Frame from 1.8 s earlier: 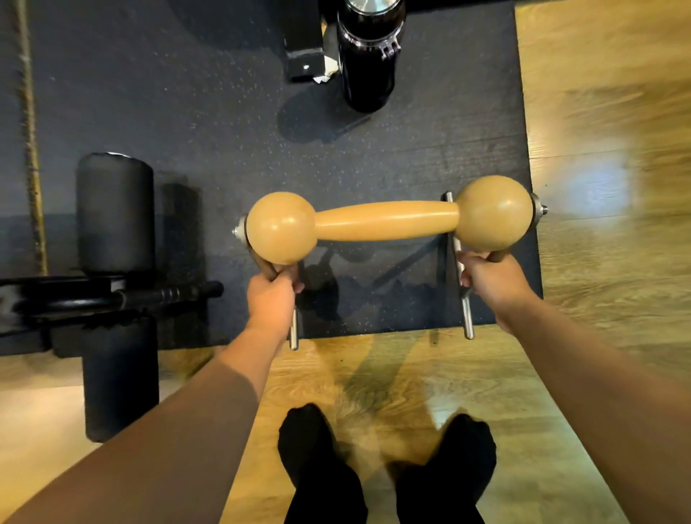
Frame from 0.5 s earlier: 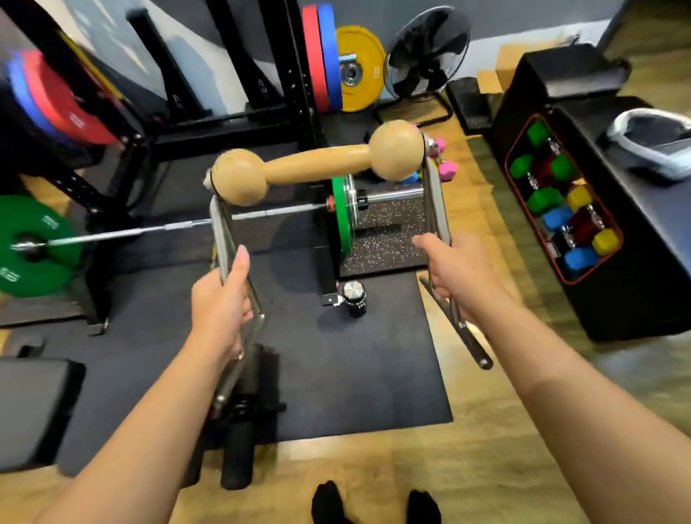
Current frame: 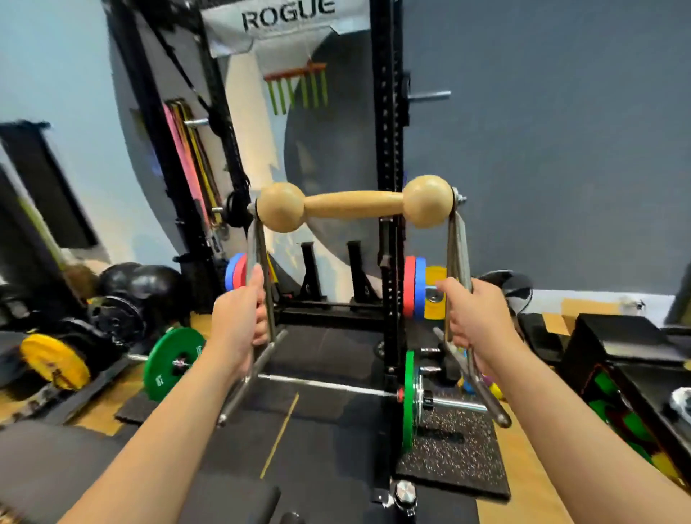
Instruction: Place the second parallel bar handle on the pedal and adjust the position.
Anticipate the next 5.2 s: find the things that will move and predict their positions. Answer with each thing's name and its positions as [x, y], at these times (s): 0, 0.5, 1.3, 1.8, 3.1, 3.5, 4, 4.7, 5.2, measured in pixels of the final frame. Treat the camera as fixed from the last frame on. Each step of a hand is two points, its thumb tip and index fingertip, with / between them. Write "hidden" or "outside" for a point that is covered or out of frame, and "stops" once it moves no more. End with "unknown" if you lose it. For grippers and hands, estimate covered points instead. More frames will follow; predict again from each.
wooden parallel bar handle with metal legs: [354, 204] outside hidden hidden hidden outside outside outside outside
left hand: [255, 267]/[257, 301] outside unknown
right hand: [437, 283]/[450, 295] [259, 132]/[281, 154] unknown

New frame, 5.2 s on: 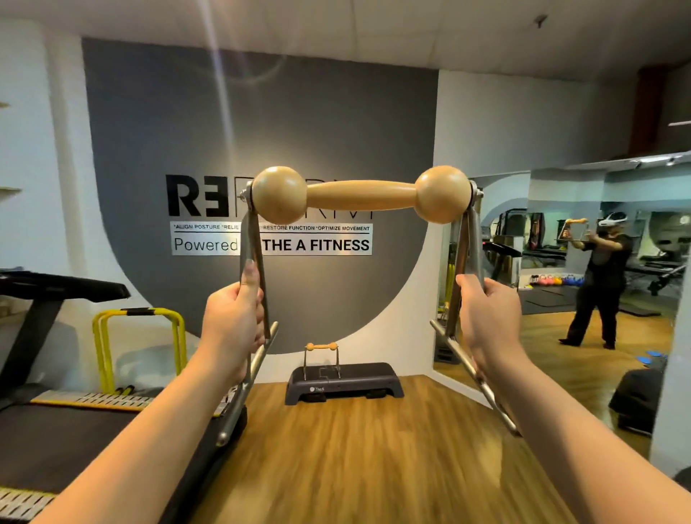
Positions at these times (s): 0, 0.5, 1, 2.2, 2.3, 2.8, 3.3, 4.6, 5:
wooden parallel bar handle with metal legs: [362, 196] [368, 209] [373, 216] [379, 237] [380, 238] [375, 247] [372, 262] [369, 323] [367, 330]
left hand: [251, 260]/[256, 301] [311, 241]/[314, 262] [337, 240]/[342, 253] [357, 252]/[360, 260] [358, 253]/[360, 260] [353, 258]/[356, 266] [350, 280]/[355, 286] [350, 343]/[354, 343] [349, 354]/[349, 356]
right hand: [460, 273]/[461, 301] [420, 254]/[418, 267] [411, 245]/[410, 254] [400, 254]/[400, 259] [399, 254]/[400, 258] [392, 264]/[393, 266] [389, 286]/[388, 286] [383, 343]/[384, 346] [382, 353]/[383, 356]

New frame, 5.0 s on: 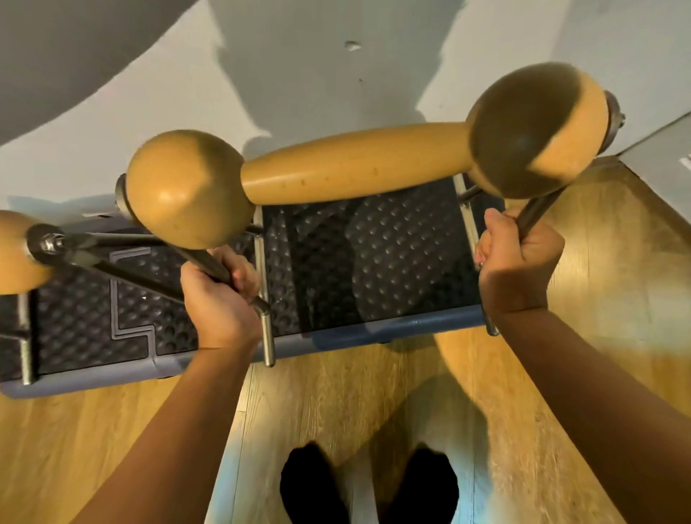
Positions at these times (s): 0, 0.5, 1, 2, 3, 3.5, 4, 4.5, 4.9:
wooden parallel bar handle with metal legs: [356, 164] [343, 176] [362, 197] stops
left hand: [213, 253]/[216, 280] [229, 244]/[233, 268] [237, 252]/[253, 272] [237, 275]/[256, 270] unknown
right hand: [487, 214]/[493, 252] [466, 217]/[468, 250] [468, 228]/[464, 256] [471, 279]/[479, 265] unknown

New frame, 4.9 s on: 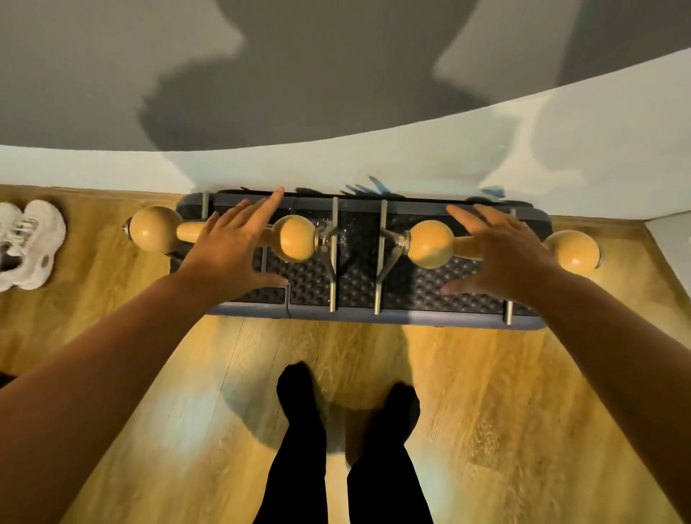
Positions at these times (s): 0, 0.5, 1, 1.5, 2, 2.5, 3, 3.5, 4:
wooden parallel bar handle with metal legs: [499, 248] [499, 248] [499, 249] [488, 254] [475, 248] [465, 245] stops
wooden parallel bar handle with metal legs: [225, 234] [225, 234] [226, 231] [229, 237] [244, 238] [248, 233] stops
left hand: [288, 283]/[276, 186] [268, 263]/[269, 210] [268, 244]/[266, 231] [270, 253]/[266, 250] [283, 253]/[279, 246] [290, 250]/[284, 243] stops
right hand: [435, 291]/[450, 204] [437, 278]/[453, 208] [452, 257]/[455, 247] [444, 261]/[444, 256] [439, 254]/[433, 249] [430, 254]/[422, 245] stops

